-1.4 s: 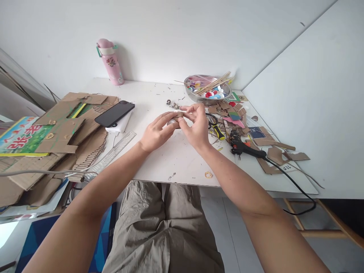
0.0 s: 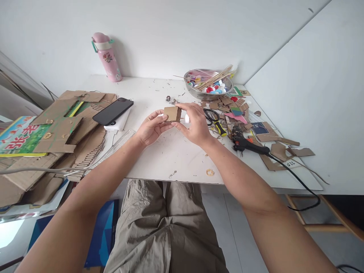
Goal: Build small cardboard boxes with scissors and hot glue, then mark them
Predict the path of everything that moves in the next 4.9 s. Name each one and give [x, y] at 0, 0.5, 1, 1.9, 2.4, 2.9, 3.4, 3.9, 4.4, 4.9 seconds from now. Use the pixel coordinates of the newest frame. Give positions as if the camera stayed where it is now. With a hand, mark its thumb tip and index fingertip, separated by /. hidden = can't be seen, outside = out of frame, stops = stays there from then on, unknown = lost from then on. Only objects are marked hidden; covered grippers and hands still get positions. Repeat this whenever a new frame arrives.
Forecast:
small cardboard assembly with white caps: [173, 115] [172, 117] [172, 117] [169, 124] [170, 123] [170, 125] [168, 125] stops
folded brown cardboard strip: [172, 114] [171, 116] [171, 115] [170, 122] [170, 121] [170, 121] [170, 122] [169, 121] [169, 120] [170, 118]
left hand: [170, 115]/[162, 114] [169, 118]/[160, 113] [168, 118]/[160, 112] [171, 120]/[161, 119] [168, 130]/[163, 118] [169, 130]/[166, 120] [168, 129]/[166, 123] [169, 130]/[166, 123] [167, 130]/[164, 116] [167, 129]/[164, 112]
right hand: [167, 122]/[167, 107] [166, 127]/[170, 107] [166, 125]/[171, 109] [168, 127]/[166, 120] [168, 127]/[164, 120] [172, 121]/[166, 118] [170, 124]/[165, 121] [168, 125]/[163, 123] [168, 113]/[166, 119] [182, 116]/[178, 105]

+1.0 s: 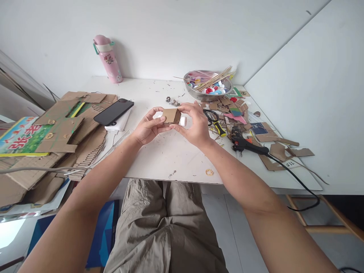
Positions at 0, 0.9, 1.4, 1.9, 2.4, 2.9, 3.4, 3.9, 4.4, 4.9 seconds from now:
black hot glue gun: [243, 144] [243, 144] [243, 144] [243, 144] [243, 144] [243, 144] [243, 144] [243, 144] [233, 134] [219, 122]
small cardboard assembly with white caps: [172, 118] [169, 125] [170, 124] [170, 125] [168, 125] [167, 124] [168, 124] stops
left hand: [168, 118]/[160, 112] [171, 121]/[162, 119] [168, 131]/[163, 119] [169, 130]/[166, 121] [168, 130]/[166, 124] [169, 130]/[166, 124] [167, 131]/[164, 116] stops
right hand: [166, 126]/[171, 110] [168, 128]/[166, 120] [168, 127]/[165, 120] [172, 122]/[166, 119] [170, 125]/[165, 122] [168, 125]/[163, 123] [168, 114]/[166, 120] [182, 116]/[178, 106] unknown

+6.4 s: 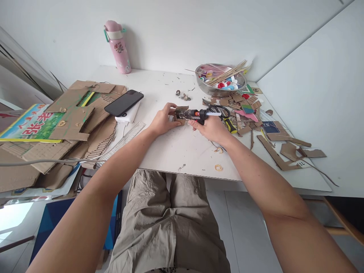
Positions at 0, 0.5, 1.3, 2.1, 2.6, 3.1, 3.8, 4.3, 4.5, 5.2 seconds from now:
black hot glue gun: [197, 116] [201, 118] [208, 120] [209, 115] [206, 116] [248, 129] [249, 133] stops
right hand: [182, 120]/[187, 126] [185, 123]/[192, 132] [192, 125]/[199, 134] [193, 119]/[196, 125] [194, 121]/[200, 122] [237, 133]/[244, 130] [177, 120]/[178, 115] [174, 125]/[178, 114] stops

